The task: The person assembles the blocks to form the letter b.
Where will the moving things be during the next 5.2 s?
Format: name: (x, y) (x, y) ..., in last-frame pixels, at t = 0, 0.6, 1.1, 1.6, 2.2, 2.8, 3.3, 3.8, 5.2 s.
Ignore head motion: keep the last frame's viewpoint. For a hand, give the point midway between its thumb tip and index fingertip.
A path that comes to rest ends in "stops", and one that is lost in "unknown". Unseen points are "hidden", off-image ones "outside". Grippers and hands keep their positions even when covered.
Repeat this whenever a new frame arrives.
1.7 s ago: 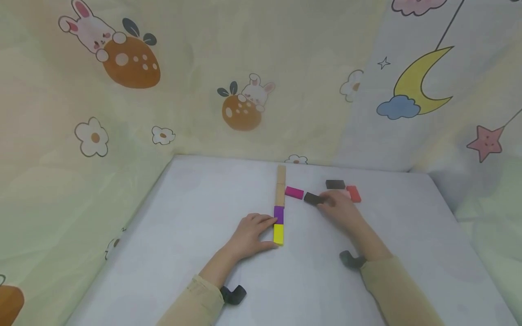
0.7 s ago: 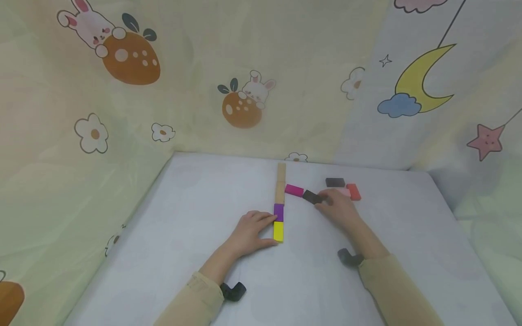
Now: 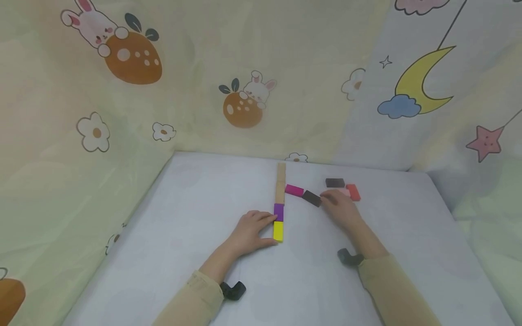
light pink block: (343, 191) (338, 192) (339, 195) (339, 195) (338, 197) (332, 205) (331, 210) stops
right hand: (324, 197) (345, 192) (345, 194) (345, 193) (341, 195) (336, 205) (333, 211) stops

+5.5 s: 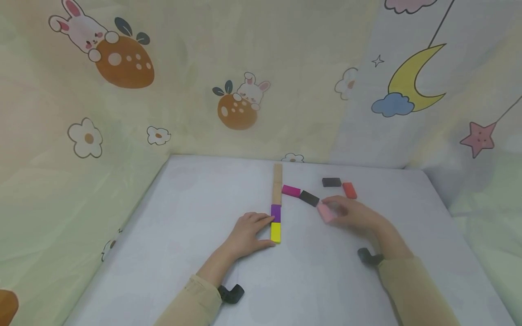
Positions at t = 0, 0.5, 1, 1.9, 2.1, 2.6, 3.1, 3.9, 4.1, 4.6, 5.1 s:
right hand: (329, 213) (325, 215) (322, 215) (323, 212) (324, 214) (322, 212) (323, 213) (323, 215) (324, 215) (344, 198) (355, 190)

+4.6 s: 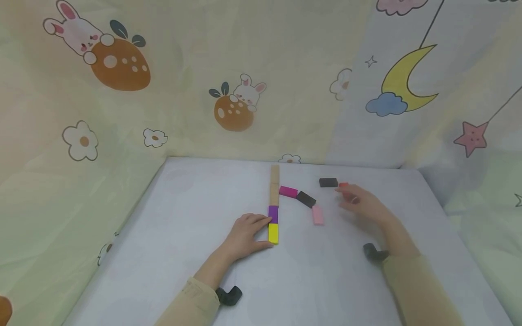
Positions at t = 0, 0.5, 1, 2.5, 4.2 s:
red block: (345, 188) (345, 191) (346, 191) (343, 194) (315, 233)
right hand: (341, 198) (351, 189) (350, 189) (346, 195) (318, 239)

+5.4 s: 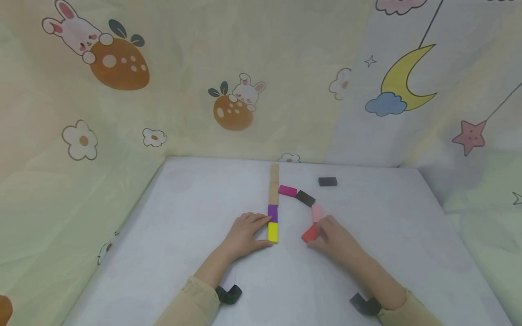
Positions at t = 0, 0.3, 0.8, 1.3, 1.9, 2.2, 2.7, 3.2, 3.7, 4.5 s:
right hand: (315, 242) (314, 241) (313, 241) (341, 203) (339, 183) (334, 179) (330, 177) (334, 180) (335, 183) (334, 186)

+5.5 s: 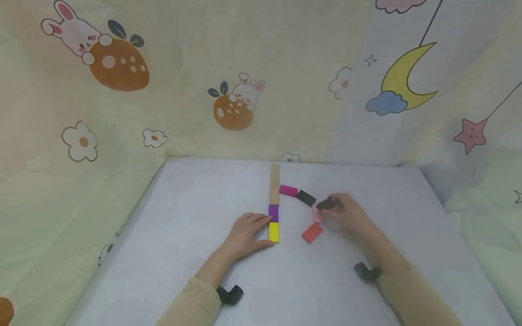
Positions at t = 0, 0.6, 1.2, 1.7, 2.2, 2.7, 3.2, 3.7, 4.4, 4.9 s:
black rectangular block: (327, 204) (308, 230) (298, 240) (292, 243) stops
right hand: (328, 205) (309, 233) (300, 243) (296, 246) (296, 247) (298, 245) (300, 244) (300, 245) (298, 246) (299, 240)

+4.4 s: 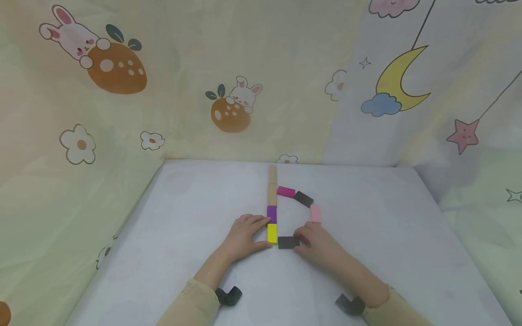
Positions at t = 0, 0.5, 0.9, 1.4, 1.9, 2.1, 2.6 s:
right hand: (296, 246) (297, 240) (316, 228) (323, 219) stops

